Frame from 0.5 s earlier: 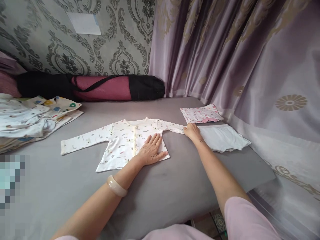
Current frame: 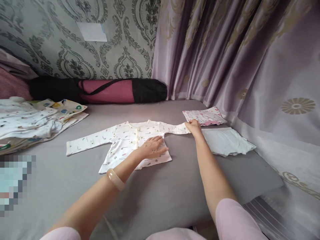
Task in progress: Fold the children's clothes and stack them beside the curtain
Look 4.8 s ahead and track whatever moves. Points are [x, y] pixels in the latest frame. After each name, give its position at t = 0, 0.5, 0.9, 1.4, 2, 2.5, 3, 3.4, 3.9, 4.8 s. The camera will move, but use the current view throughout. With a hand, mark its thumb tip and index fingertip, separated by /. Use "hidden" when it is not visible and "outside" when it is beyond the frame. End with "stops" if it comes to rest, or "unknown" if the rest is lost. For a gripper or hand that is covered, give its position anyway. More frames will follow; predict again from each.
left hand: [167, 148]/[164, 140] [162, 131]/[161, 124] [163, 135]/[161, 123] [162, 135]/[161, 125] [151, 133]/[151, 123] [129, 132]/[133, 129] [141, 131]/[143, 126] [141, 132]/[140, 125] [142, 131]/[140, 125] [138, 131]/[138, 124]
right hand: [187, 124]/[186, 126] [187, 115]/[186, 114] [187, 113]/[186, 115] [160, 109]/[159, 111] [161, 110]/[159, 110] [155, 115]/[151, 117] [143, 130]/[143, 125] [148, 129]/[153, 123] [155, 129]/[160, 122] [146, 130]/[146, 123]

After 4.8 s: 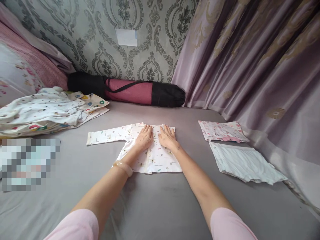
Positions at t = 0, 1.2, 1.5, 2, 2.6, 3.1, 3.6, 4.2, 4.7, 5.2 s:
left hand: [151, 134]/[152, 127] [90, 134]/[87, 133] [93, 132]/[86, 134] [93, 130]/[91, 133] [120, 109]/[117, 109] [152, 120]/[151, 113] [132, 133]/[134, 122] [132, 129]/[129, 123] [144, 131]/[146, 125] [144, 131]/[140, 125]
right hand: [159, 134]/[160, 127] [145, 132]/[147, 126] [146, 132]/[148, 127] [128, 132]/[131, 125] [127, 133]/[130, 125] [161, 123]/[153, 126] [157, 130]/[156, 124] [166, 134]/[163, 126] [145, 135]/[144, 127] [154, 134]/[156, 127]

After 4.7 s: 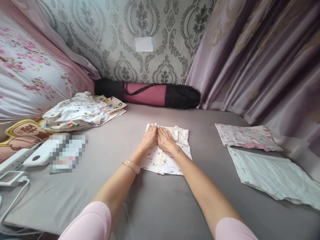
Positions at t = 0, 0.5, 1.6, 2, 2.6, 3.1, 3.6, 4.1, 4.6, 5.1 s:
left hand: [157, 133]/[159, 126] [157, 132]/[153, 126] [159, 133]/[157, 128] [157, 146]/[158, 136] [144, 168]/[148, 155] [129, 169]/[132, 163] [135, 159]/[130, 163] [137, 163]/[138, 156] [137, 164]/[149, 161] [137, 165]/[148, 162]
right hand: [159, 136]/[158, 128] [166, 135]/[169, 129] [178, 140]/[180, 134] [178, 149]/[176, 138] [179, 181]/[172, 167] [199, 183]/[191, 181] [194, 171]/[195, 176] [195, 174]/[186, 170] [193, 172]/[178, 167] [196, 173]/[182, 169]

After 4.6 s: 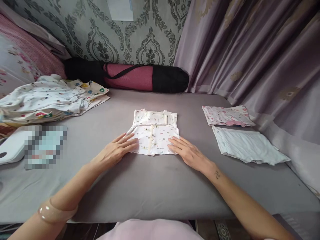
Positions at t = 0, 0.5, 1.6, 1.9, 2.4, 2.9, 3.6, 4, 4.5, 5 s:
left hand: [127, 149]/[139, 145] [126, 149]/[138, 146] [141, 123]/[143, 123] [139, 121]/[142, 120] [135, 121]/[130, 117] [134, 134]/[130, 129] [154, 132]/[156, 125] [154, 133]/[153, 123] [153, 134]/[152, 124] [150, 130]/[151, 123]
right hand: [182, 150]/[168, 147] [184, 150]/[171, 148] [178, 125]/[171, 125] [179, 124]/[173, 125] [180, 124]/[181, 124] [179, 137]/[178, 133] [156, 131]/[154, 123] [157, 132]/[154, 123] [165, 131]/[165, 122] [165, 131]/[165, 123]

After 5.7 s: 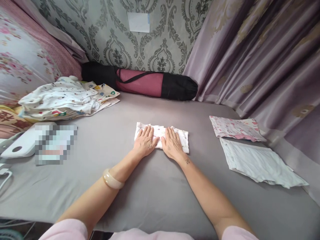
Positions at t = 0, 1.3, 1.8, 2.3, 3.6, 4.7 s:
left hand: [158, 137]/[154, 128] [150, 136]/[148, 128] [146, 134]/[146, 127] [137, 129]/[142, 124] [131, 127]/[135, 122] [158, 137]/[158, 130]
right hand: [162, 138]/[166, 129] [173, 135]/[177, 129] [161, 139]/[159, 131] [152, 137]/[152, 129] [134, 134]/[136, 125] [163, 138]/[165, 128]

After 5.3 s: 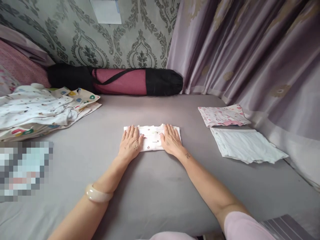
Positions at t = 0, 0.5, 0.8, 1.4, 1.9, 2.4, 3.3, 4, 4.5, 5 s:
white patterned baby shirt: [152, 138] [151, 137] [153, 138] [153, 125] [152, 132] [153, 138] [152, 141] stops
left hand: [141, 135]/[137, 127] [135, 132]/[134, 128] [133, 131]/[133, 128] [130, 122]/[127, 117] [128, 122]/[126, 121] [130, 145]/[137, 143] [150, 141]/[149, 132] [145, 136]/[145, 128] [146, 136]/[147, 127] [149, 137]/[146, 129]
right hand: [163, 133]/[166, 125] [167, 131]/[171, 125] [171, 129]/[170, 126] [177, 118]/[175, 120] [179, 120]/[176, 121] [181, 138]/[173, 140] [153, 141]/[150, 130] [152, 140]/[149, 129] [154, 137]/[150, 127] [156, 138]/[154, 128]

